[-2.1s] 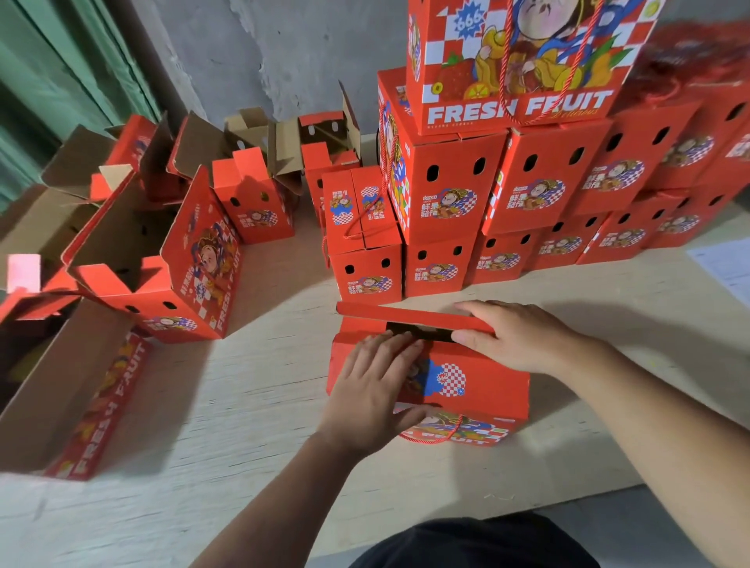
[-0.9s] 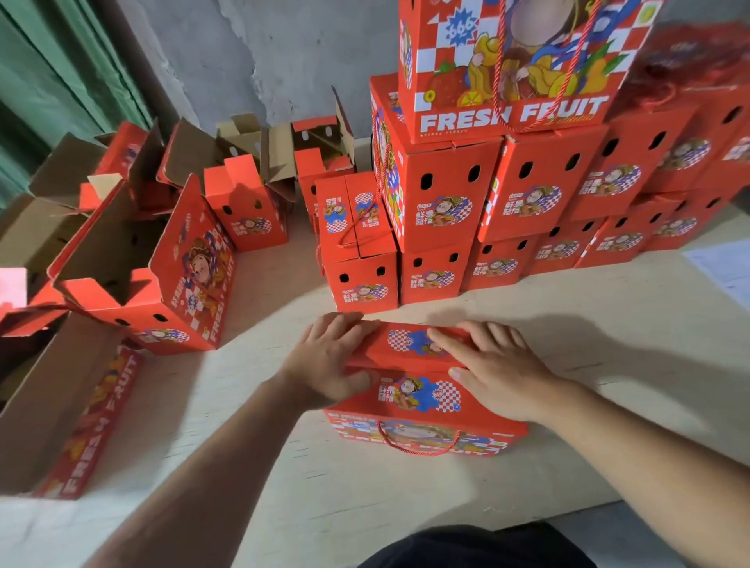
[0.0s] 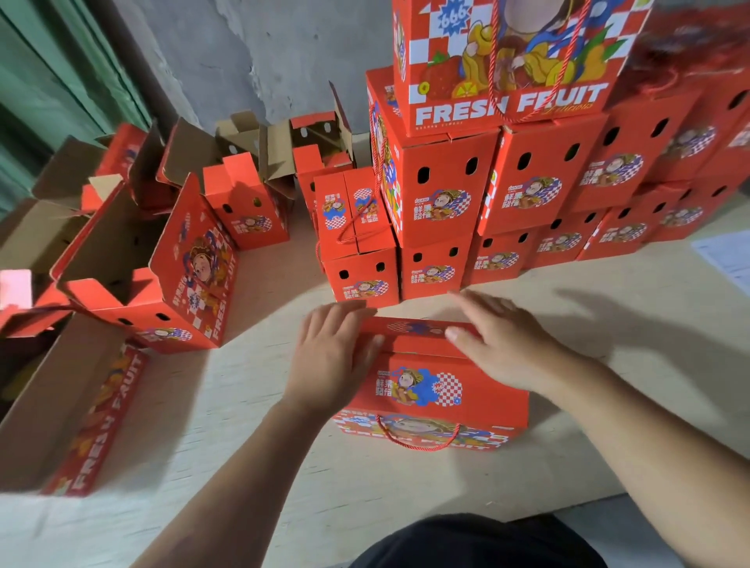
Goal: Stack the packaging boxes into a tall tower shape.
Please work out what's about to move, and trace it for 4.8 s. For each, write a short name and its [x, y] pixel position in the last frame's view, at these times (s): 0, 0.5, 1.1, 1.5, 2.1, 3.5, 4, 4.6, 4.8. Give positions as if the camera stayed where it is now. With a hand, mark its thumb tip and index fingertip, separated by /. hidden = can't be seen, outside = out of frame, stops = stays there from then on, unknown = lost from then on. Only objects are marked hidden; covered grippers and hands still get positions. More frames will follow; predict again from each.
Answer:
red fruit gift box: [428, 384] [423, 384] [425, 381] [426, 379] [449, 374] [447, 373] [446, 368] [473, 375] [472, 383]
left hand: [378, 334]/[368, 314] [397, 355]/[386, 317] [375, 347]/[358, 316] [411, 370]/[379, 345] [483, 413]/[428, 338] [483, 343]/[404, 329] [457, 355]/[432, 351] [411, 325]/[409, 311] [408, 372]/[412, 364]
right hand: [450, 327]/[448, 290] [442, 364]/[436, 322] [448, 343]/[450, 299] [439, 410]/[455, 356] [493, 415]/[489, 316] [509, 347]/[505, 337] [529, 340]/[522, 328] [508, 259]/[516, 289] [487, 232]/[504, 258]

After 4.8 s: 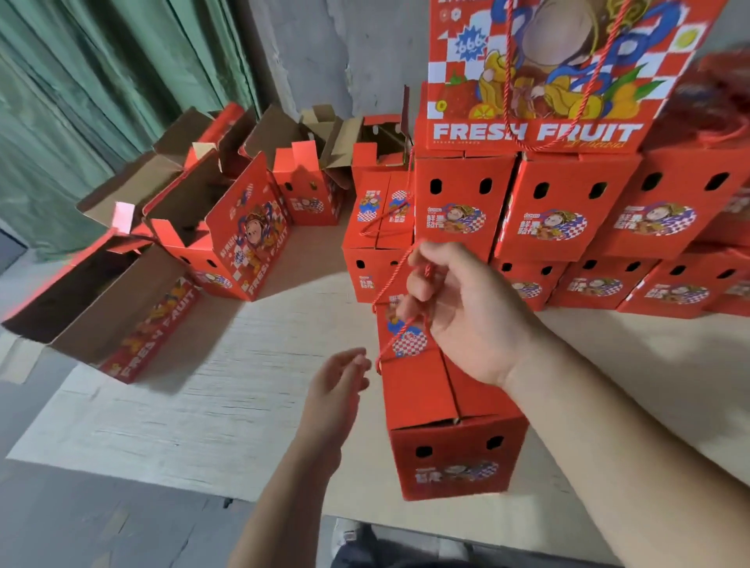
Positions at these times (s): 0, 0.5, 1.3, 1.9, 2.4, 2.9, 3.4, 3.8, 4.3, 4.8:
red fruit gift box: [448, 396] [368, 375] [339, 349] [385, 180] [379, 167] [375, 184] stops
red fruit gift box: [105, 307] [105, 307] [105, 307] [105, 307] [105, 307] [105, 307] [105, 307] [105, 307] [112, 310] [222, 346]
left hand: [359, 356]/[368, 351] [278, 339]/[302, 334] [266, 331]/[288, 323] [336, 160]/[341, 161] [355, 169]/[332, 157] [372, 232]/[387, 217] [214, 279]/[223, 259] [107, 290]/[118, 274] [91, 347]/[78, 348] [193, 384]/[188, 385]
right hand: [419, 243]/[417, 267] [268, 240]/[261, 273] [286, 331]/[306, 314] [326, 148]/[358, 138] [353, 225]/[370, 154] [371, 258]/[376, 207] [219, 289]/[214, 248] [101, 301]/[105, 267] [135, 317]/[128, 288] [251, 345]/[264, 305]

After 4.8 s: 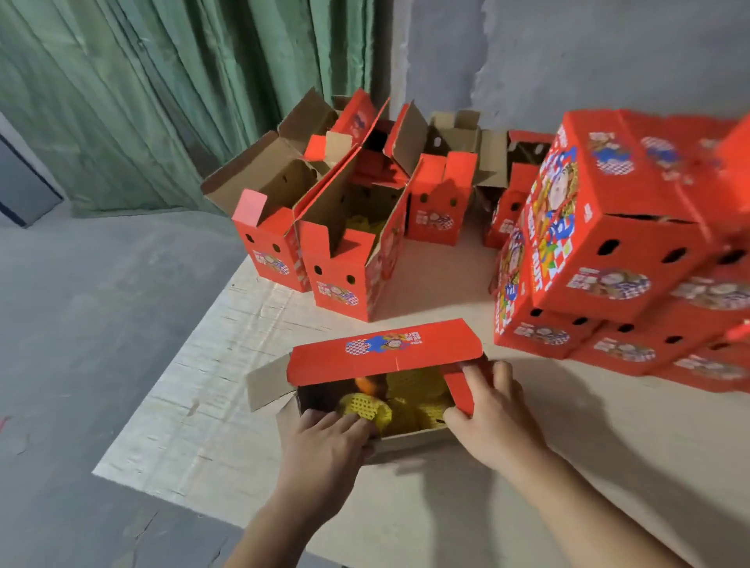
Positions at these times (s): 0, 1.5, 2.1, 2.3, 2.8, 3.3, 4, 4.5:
red fruit gift box: [384, 392] [736, 520] [722, 527] [733, 536] [736, 537] [736, 543] [736, 510] [730, 512]
left hand: [372, 446]/[363, 446] [690, 535]/[576, 464] [561, 518]/[595, 525] outside/[632, 555] outside outside [653, 466]/[635, 427] [617, 453]/[596, 417]
right hand: [450, 411]/[458, 358] outside outside outside outside/[740, 498] outside/[739, 512] outside outside

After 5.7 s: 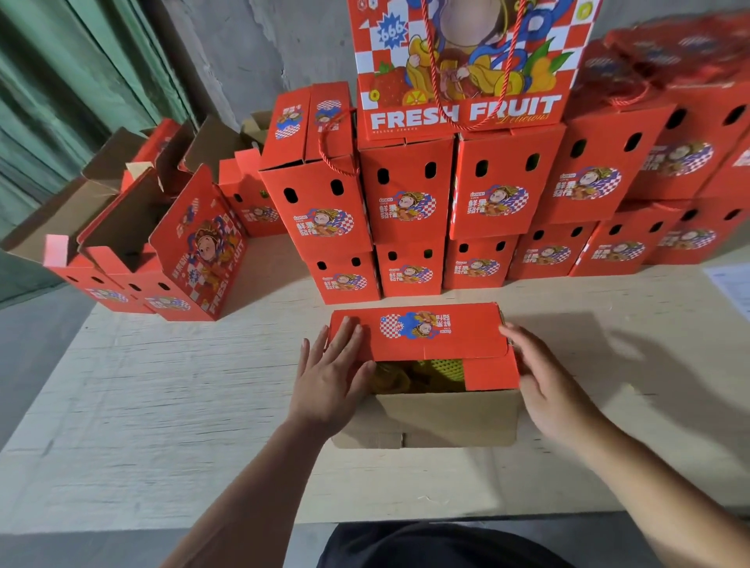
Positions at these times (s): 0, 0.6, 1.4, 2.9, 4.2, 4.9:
left hand: [369, 360]/[359, 322] [363, 344]/[343, 326] [406, 414]/[380, 350] [415, 409]/[390, 349] [406, 406]/[385, 349] [405, 410]/[371, 350]
right hand: [517, 377]/[497, 326] [468, 360]/[480, 320] [444, 414]/[475, 358] [443, 332]/[432, 303] [427, 400]/[455, 322] [430, 383]/[456, 343]

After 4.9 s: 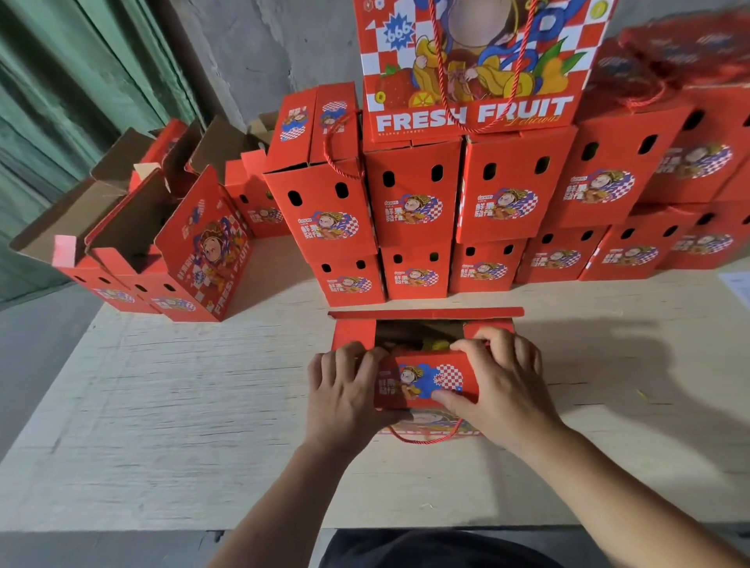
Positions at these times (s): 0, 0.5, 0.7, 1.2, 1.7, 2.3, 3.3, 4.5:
red fruit gift box: [422, 375] [422, 375] [424, 374] [432, 372] [427, 374] [387, 396] [273, 396] [249, 324]
left hand: [409, 417]/[375, 356] [402, 391]/[367, 350] [384, 364]/[375, 355] [378, 339]/[352, 335] [383, 344]/[372, 325] [324, 375]/[322, 399] [225, 323]/[236, 325] [209, 335]/[211, 318]
right hand: [434, 391]/[461, 350] [446, 371]/[450, 350] [459, 326]/[472, 297] [446, 334]/[455, 305] [443, 343]/[442, 296] [391, 387]/[402, 402] [203, 287]/[209, 312] [222, 338]/[251, 308]

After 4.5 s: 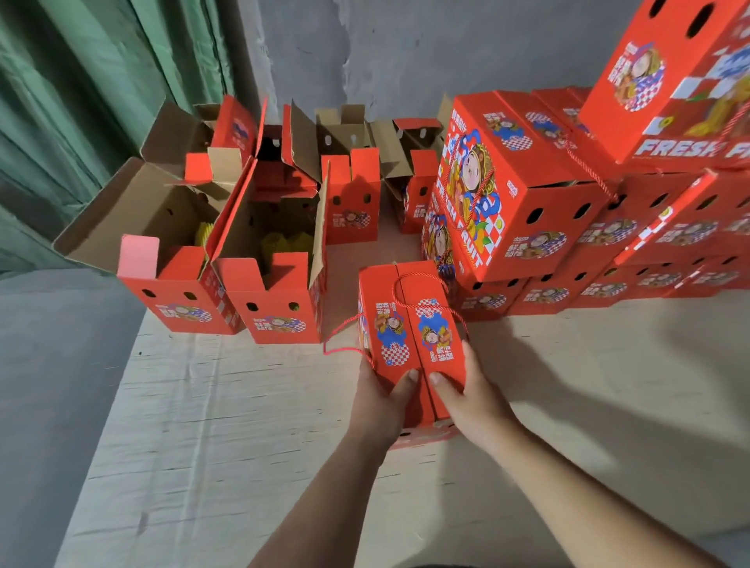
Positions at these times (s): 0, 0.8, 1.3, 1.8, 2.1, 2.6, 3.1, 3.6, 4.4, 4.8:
red fruit gift box: [410, 349] [407, 350] [406, 344] [409, 343] [407, 343] [409, 303] [419, 261] stops
red fruit gift box: [275, 260] [275, 260] [275, 260] [275, 260] [275, 260] [275, 260] [275, 260] [275, 253] [364, 341] [475, 399]
left hand: [416, 368]/[389, 346] [402, 374]/[382, 350] [400, 372]/[372, 349] [399, 377]/[378, 351] [413, 368]/[391, 352] [417, 304]/[404, 298] [401, 314]/[414, 305] [267, 281]/[229, 258] [367, 412]/[368, 419] [501, 439]/[495, 464]
right hand: [432, 372]/[451, 335] [433, 415]/[443, 329] [431, 407]/[449, 325] [428, 398]/[436, 335] [432, 384]/[451, 333] [453, 310]/[445, 292] [398, 360]/[398, 315] [286, 294]/[295, 253] [421, 370]/[429, 351] [612, 399]/[608, 386]

